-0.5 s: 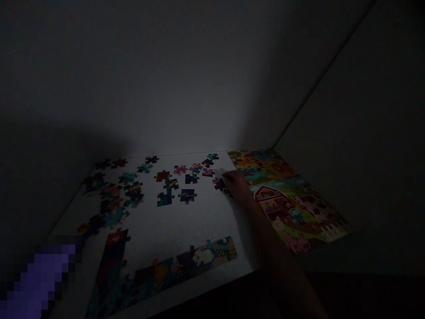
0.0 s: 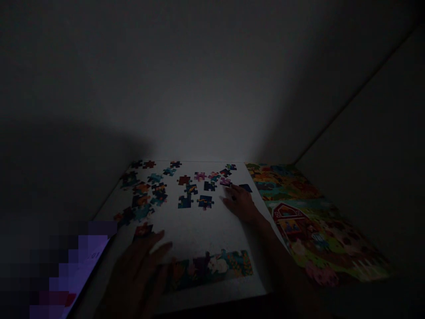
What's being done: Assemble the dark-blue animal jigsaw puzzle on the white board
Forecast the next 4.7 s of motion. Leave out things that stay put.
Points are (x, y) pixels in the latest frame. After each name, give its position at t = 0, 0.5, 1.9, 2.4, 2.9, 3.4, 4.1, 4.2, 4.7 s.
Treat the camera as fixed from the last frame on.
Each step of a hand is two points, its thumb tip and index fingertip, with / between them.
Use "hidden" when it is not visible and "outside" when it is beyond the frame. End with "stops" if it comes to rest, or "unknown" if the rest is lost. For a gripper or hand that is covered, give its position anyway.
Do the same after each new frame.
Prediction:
blue-green edge puzzle piece: (230, 167) (230, 167) (230, 167) (230, 167) (230, 167) (229, 170) (231, 170) (231, 170) (237, 174)
dark blue patterned puzzle piece: (205, 202) (205, 202) (205, 202) (205, 202) (205, 202) (212, 207) (214, 189) (213, 189) (215, 193)
small dark blue puzzle piece: (209, 186) (209, 186) (206, 194) (199, 204) (199, 204) (207, 194) hidden hidden hidden
left hand: (153, 262)/(160, 242) (149, 252)/(149, 229) (146, 251)/(150, 230) (149, 250)/(150, 228) (144, 248)/(149, 229) (210, 209)/(204, 192) (211, 189)/(204, 178) (211, 189)/(205, 179) (211, 191)/(207, 182)
right hand: (225, 199)/(226, 189) (225, 196)/(229, 184) (212, 188)/(211, 181) (203, 192)/(202, 186) (234, 175)/(234, 168) (227, 172)/(230, 170) (231, 172)/(232, 165) (230, 173)/(234, 167) (233, 177)/(240, 175)

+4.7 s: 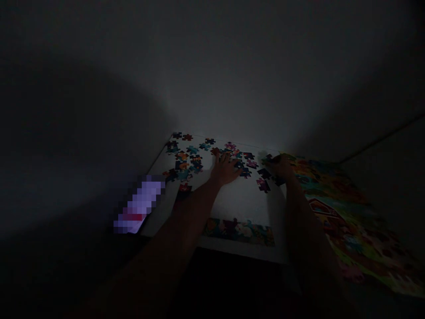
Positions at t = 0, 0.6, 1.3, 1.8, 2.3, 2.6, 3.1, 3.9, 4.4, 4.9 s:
blue-green edge puzzle piece: (268, 159) (261, 200) (266, 206) (266, 215) (263, 217) (262, 217) (259, 213) stops
left hand: (241, 169)/(237, 161) (238, 166)/(236, 159) (247, 179)/(247, 180) (274, 252)/(274, 242) (273, 252)/(274, 241) (273, 252)/(274, 241) (268, 252)/(273, 239) (270, 254)/(273, 240) (274, 250)/(274, 237) (266, 244)/(271, 236)
right hand: (263, 162)/(271, 161) (267, 199)/(264, 189) (270, 205)/(263, 198) (270, 210)/(264, 204) (267, 213)/(261, 207) (265, 212)/(259, 207) (263, 212)/(256, 207) (262, 211)/(255, 207) (269, 201)/(264, 197) (269, 178)/(263, 176)

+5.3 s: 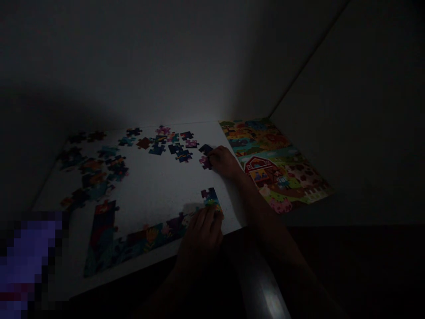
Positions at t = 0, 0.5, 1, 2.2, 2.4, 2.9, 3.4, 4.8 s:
purple-pink edge puzzle piece: (206, 162) (205, 164) (206, 163) (206, 181) (206, 182) (206, 186) stops
left hand: (217, 225)/(222, 214) (220, 220)/(222, 211) (220, 220)/(220, 206) stops
right hand: (211, 159)/(206, 157) (207, 167)/(206, 158) (208, 170)/(211, 160) (204, 175)/(202, 172) (205, 176)/(201, 174) (205, 178)/(201, 177) (204, 181)/(199, 177) (204, 183)/(199, 178)

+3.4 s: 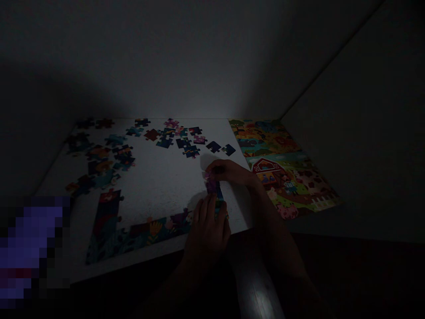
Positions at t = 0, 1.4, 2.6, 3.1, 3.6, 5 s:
left hand: (225, 218)/(225, 204) (225, 219)/(225, 204) (225, 212)/(221, 194) (221, 205)/(221, 190) stops
right hand: (211, 178)/(206, 174) (211, 180)/(205, 175) (211, 181)/(205, 177) (227, 150)/(224, 150) (207, 141)/(206, 139) (205, 141)/(208, 136)

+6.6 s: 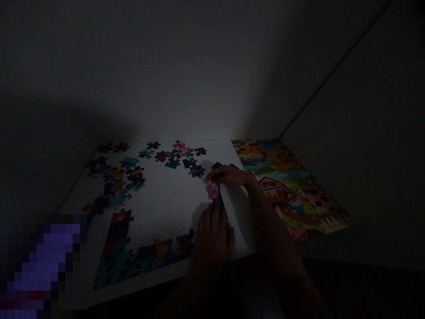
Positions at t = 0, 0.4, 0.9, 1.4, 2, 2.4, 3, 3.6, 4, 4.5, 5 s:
left hand: (228, 226)/(224, 209) (228, 226)/(225, 209) (228, 226)/(225, 209) (228, 226)/(226, 208) (228, 226)/(225, 209) (228, 225)/(225, 209) (228, 226)/(226, 210) (218, 207)/(224, 207) (188, 186)/(188, 183) (157, 172)/(157, 175) (156, 173)/(157, 174)
right hand: (215, 183)/(207, 182) (214, 184)/(206, 184) (214, 186)/(207, 183) (214, 186)/(207, 185) (213, 186)/(207, 184) (224, 159)/(221, 157) (236, 159)/(231, 155) (236, 160)/(231, 157) (230, 161)/(224, 157) (222, 161)/(216, 159) (228, 162)/(222, 161)

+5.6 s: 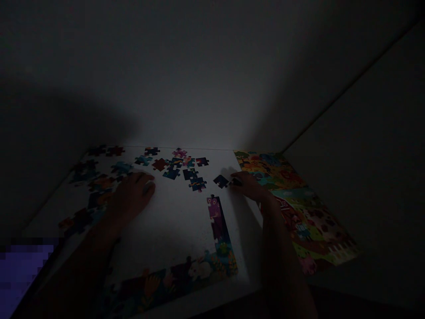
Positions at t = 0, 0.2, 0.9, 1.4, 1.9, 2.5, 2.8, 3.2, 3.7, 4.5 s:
navy corner puzzle piece: (236, 182) (236, 182) (233, 170) (233, 170) (233, 170) (233, 170) (233, 169) (233, 169) (235, 173) (217, 177)
navy edge puzzle piece: (221, 182) (221, 182) (219, 178) (219, 171) (220, 171) (220, 171) (220, 171) (220, 171) (220, 171) hidden
dark blue patterned puzzle piece: (197, 184) (197, 184) (197, 184) (197, 184) (197, 184) (175, 189) (175, 189) (175, 189) (169, 186) (168, 185)
teal-blue edge puzzle piece: (172, 174) (172, 174) (172, 174) (172, 174) (172, 174) (161, 171) stops
left hand: (152, 184)/(154, 179) (151, 182)/(152, 178) (149, 183)/(150, 176) (158, 188)/(162, 180) (159, 191)/(172, 184) (161, 188)/(166, 179) (168, 191)/(170, 181) (164, 190)/(169, 181) (158, 185)/(162, 178) (159, 184)/(162, 175)
right hand: (233, 186)/(229, 176) (234, 191)/(229, 178) (216, 183)/(214, 174) (218, 173)/(214, 170) (196, 187)/(193, 182) (182, 191)/(174, 185) (231, 167)/(227, 162) (233, 171)/(235, 167) (232, 177)/(235, 173) (219, 180)/(220, 175)

